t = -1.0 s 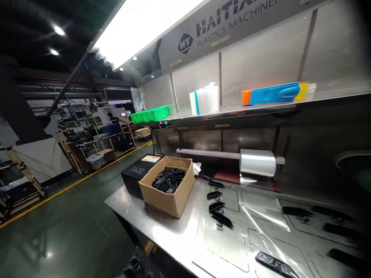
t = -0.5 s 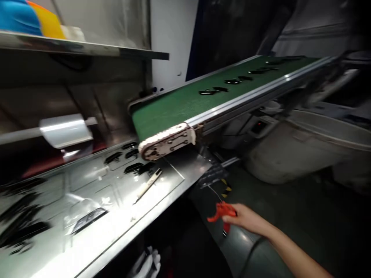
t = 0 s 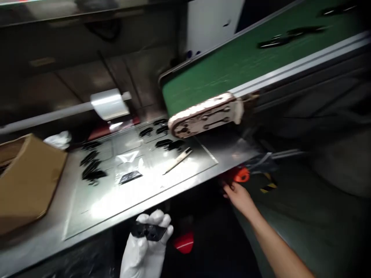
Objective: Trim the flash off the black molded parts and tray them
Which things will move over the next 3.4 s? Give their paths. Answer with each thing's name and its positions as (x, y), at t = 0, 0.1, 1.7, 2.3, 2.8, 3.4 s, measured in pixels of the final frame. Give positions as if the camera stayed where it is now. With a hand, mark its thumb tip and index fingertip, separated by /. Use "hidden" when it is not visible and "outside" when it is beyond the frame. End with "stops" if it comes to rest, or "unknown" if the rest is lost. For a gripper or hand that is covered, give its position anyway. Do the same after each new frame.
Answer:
black molded plastic part: (148, 231) (143, 231) (129, 166) stops
black molded plastic part: (130, 177) (130, 177) (130, 177) (130, 177) (129, 176) (112, 217)
cream-handled trimming knife: (178, 161) (178, 161) (170, 164) (125, 165) (167, 157) (171, 165)
left hand: (144, 235)/(146, 219) (134, 235)/(136, 218) (89, 205)/(103, 201) (112, 173)/(111, 178) (117, 175)/(120, 178) (107, 222)/(113, 213)
right hand: (217, 181)/(217, 186) (207, 187)/(207, 192) (174, 163)/(172, 162) (127, 166)/(127, 166) (182, 159)/(169, 154) (160, 186)/(155, 177)

